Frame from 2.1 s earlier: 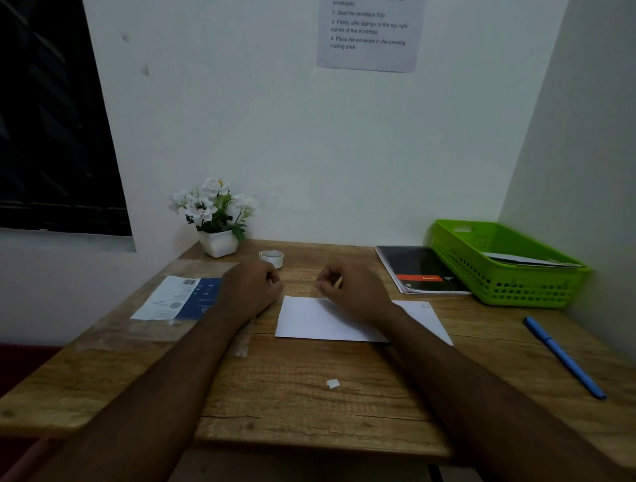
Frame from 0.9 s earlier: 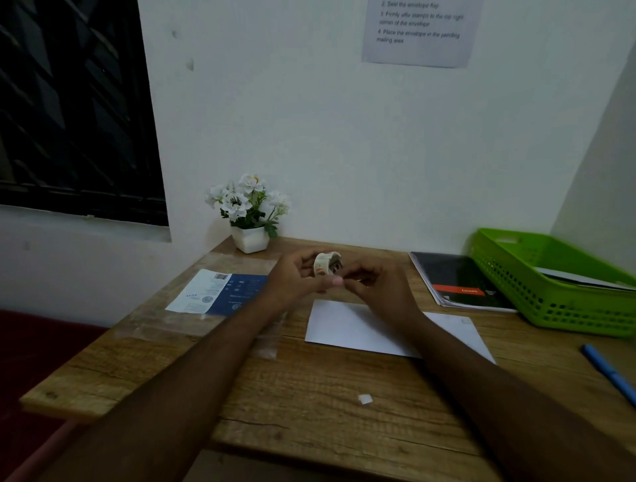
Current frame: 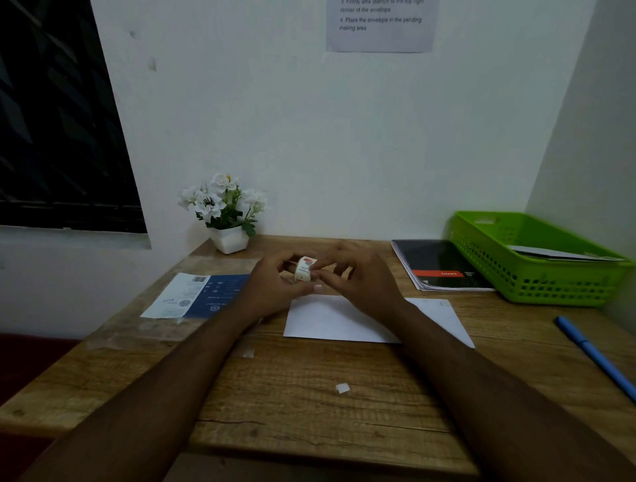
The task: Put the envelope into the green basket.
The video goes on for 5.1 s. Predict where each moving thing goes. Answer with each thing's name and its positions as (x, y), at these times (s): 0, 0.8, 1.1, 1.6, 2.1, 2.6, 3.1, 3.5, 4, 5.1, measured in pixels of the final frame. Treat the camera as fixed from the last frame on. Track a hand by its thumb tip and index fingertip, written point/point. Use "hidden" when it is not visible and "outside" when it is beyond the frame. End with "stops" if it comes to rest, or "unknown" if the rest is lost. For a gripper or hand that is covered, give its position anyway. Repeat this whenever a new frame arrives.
small white roll of stamps: (304, 268) (310, 269) (308, 275) (314, 279) (315, 280) (317, 289) (319, 284) (276, 258) (257, 252) (267, 255)
small postage stamp: hidden hidden hidden hidden hidden (331, 282) (345, 256) (340, 252) (332, 255) (341, 264)
left hand: (323, 290)/(318, 255) (321, 284)/(320, 253) (322, 284)/(318, 264) (327, 291)/(325, 266) (322, 298)/(324, 263) (322, 308)/(328, 270) (321, 303)/(325, 267) (284, 266)/(276, 237) (269, 260)/(255, 240) (320, 250)/(312, 239)
right hand: (315, 272)/(313, 264) (321, 265)/(318, 270) (318, 272)/(315, 267) (321, 269)/(321, 274) (325, 270)/(322, 276) (333, 276)/(324, 282) (350, 251)/(344, 260) (348, 252)/(339, 253) (338, 267)/(333, 254) (342, 265)/(340, 253)

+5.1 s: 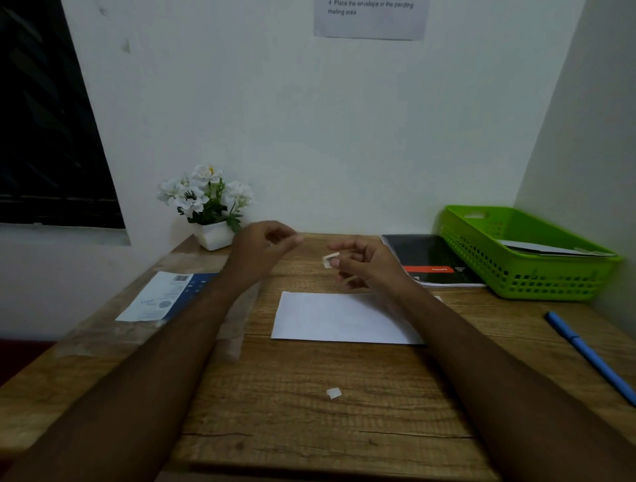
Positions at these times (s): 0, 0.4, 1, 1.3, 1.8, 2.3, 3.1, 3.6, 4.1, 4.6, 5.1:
small postage stamp: (331, 260) (328, 264) (323, 260) (322, 261) (347, 255) (476, 281) (436, 302) stops
left hand: (308, 246)/(300, 235) (323, 252)/(323, 251) (319, 247)/(322, 239) (319, 246)/(322, 238) (332, 264)/(333, 225) (408, 310)/(398, 291) (422, 299)/(423, 292) (418, 293)/(426, 292) stops
right hand: (331, 262)/(329, 249) (327, 268)/(325, 259) (323, 272)/(324, 246) (329, 270)/(320, 248) (353, 249)/(353, 248) (475, 281)/(470, 283) (436, 302)/(442, 301) (433, 305)/(448, 295) (440, 298)/(442, 292) (439, 297)/(440, 291) (434, 301)/(441, 295)

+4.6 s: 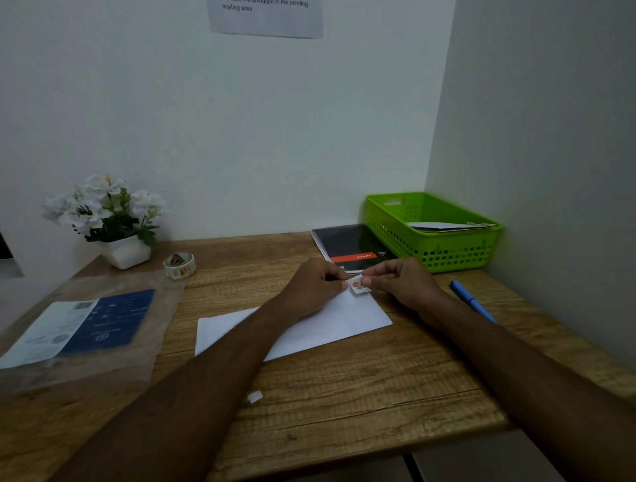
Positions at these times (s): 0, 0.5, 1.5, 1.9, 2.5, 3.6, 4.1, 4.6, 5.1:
white envelope: (299, 323) (299, 323) (300, 325) (299, 326) (300, 327) (298, 323) (300, 295) (359, 203) (455, 192)
small postage stamp: (360, 285) (358, 287) (358, 282) (358, 282) (361, 283) (363, 285) (378, 262) (436, 233) (497, 216)
left hand: (344, 280)/(350, 277) (344, 282)/(351, 279) (355, 278)/(353, 282) (352, 275)/(351, 282) (353, 277)/(354, 284) (362, 280)/(363, 268) (354, 269)/(353, 257) (401, 263)/(382, 265) (440, 233)/(432, 224)
right hand: (360, 283)/(361, 276) (356, 287)/(362, 280) (351, 283)/(360, 282) (352, 279)/(357, 285) (354, 298)/(362, 289) (357, 307)/(356, 290) (371, 270)/(374, 267) (426, 232)/(429, 233) (493, 217)/(495, 219)

